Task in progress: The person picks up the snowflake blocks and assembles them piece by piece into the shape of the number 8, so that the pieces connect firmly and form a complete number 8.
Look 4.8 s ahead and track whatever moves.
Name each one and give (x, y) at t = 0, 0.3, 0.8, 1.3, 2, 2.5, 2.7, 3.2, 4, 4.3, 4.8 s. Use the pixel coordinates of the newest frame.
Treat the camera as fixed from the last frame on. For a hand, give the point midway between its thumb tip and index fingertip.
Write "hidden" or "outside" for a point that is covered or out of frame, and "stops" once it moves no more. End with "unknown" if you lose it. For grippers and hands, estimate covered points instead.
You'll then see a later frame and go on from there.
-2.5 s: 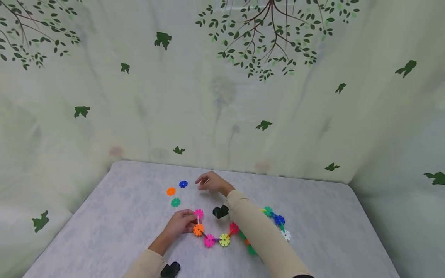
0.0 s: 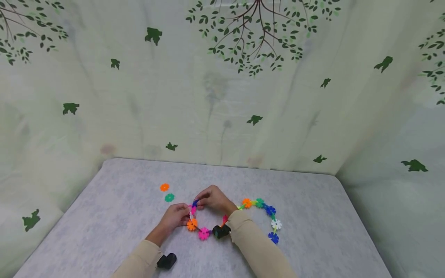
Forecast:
blue snowflake block: (195, 204) (196, 203) (193, 207) (194, 207) (196, 205) (198, 203) (199, 203) (199, 202) (199, 204) (198, 206) (191, 214)
orange snowflake block: (165, 187) (165, 187) (165, 187) (167, 190) (188, 186) (206, 195) (205, 198) (205, 197) (203, 199) (203, 201) (194, 207)
left hand: (184, 210) (185, 211) (184, 214) (185, 215) (186, 212) (188, 208) (191, 206) (193, 204) (193, 206) (193, 207) (187, 215)
right hand: (190, 202) (192, 199) (167, 186) (162, 191) (181, 187) (199, 192) (198, 194) (200, 193) (198, 195) (197, 198) (185, 192)

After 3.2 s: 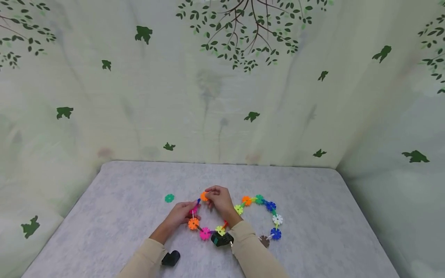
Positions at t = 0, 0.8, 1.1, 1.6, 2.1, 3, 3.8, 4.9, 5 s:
blue snowflake block: (198, 202) (198, 203) (198, 205) (191, 213) (190, 213) (195, 206) (196, 205) stops
orange snowflake block: (204, 196) (202, 199) (202, 200) (193, 207) (192, 208) (199, 201) (201, 201) (203, 202) (204, 203)
green snowflake block: (169, 198) (169, 198) (169, 198) (169, 198) (170, 199) (207, 188) (208, 199) (210, 202) (211, 203)
left hand: (193, 204) (192, 205) (193, 207) (186, 215) (185, 216) (190, 204) (193, 200) (196, 202) (197, 202)
right hand: (199, 193) (197, 194) (196, 198) (184, 192) (165, 200) (202, 189) (204, 201) (222, 206) (223, 212)

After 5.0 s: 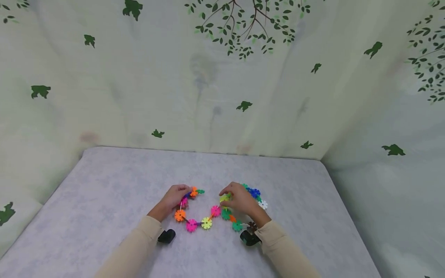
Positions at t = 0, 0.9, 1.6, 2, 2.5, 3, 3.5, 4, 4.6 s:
blue snowflake block: (188, 196) (198, 198) hidden hidden hidden hidden hidden hidden hidden
orange snowflake block: (194, 192) (205, 199) (207, 195) (208, 196) (209, 195) (207, 195) (210, 196) stops
green snowflake block: (201, 192) (210, 203) (212, 205) (212, 205) (213, 205) hidden hidden hidden hidden
left hand: (187, 191) (198, 197) (203, 200) (203, 201) (204, 202) (203, 203) (205, 204) stops
right hand: (213, 200) (207, 216) stops

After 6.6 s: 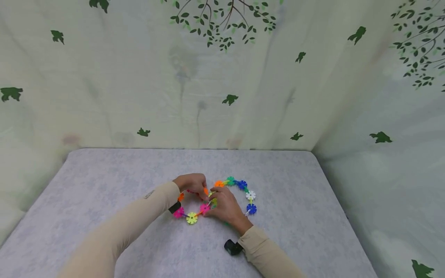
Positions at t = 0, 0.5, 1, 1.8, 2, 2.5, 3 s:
blue snowflake block: hidden hidden (201, 184) (202, 180) (202, 175) (213, 179) (210, 178)
orange snowflake block: (206, 192) (206, 192) (206, 188) (207, 185) (206, 181) (209, 184) (208, 184)
green snowflake block: hidden hidden hidden (208, 191) (206, 188) (203, 185) (201, 184)
multicolored snowflake block assembly: (213, 205) (213, 205) (215, 199) (216, 200) (213, 199) (199, 201) (200, 200)
left hand: (199, 198) (200, 198) (192, 180) (208, 218) (198, 213) (178, 201) (173, 204)
right hand: (200, 208) (201, 208) (201, 201) (231, 185) (227, 192) (208, 215) (211, 211)

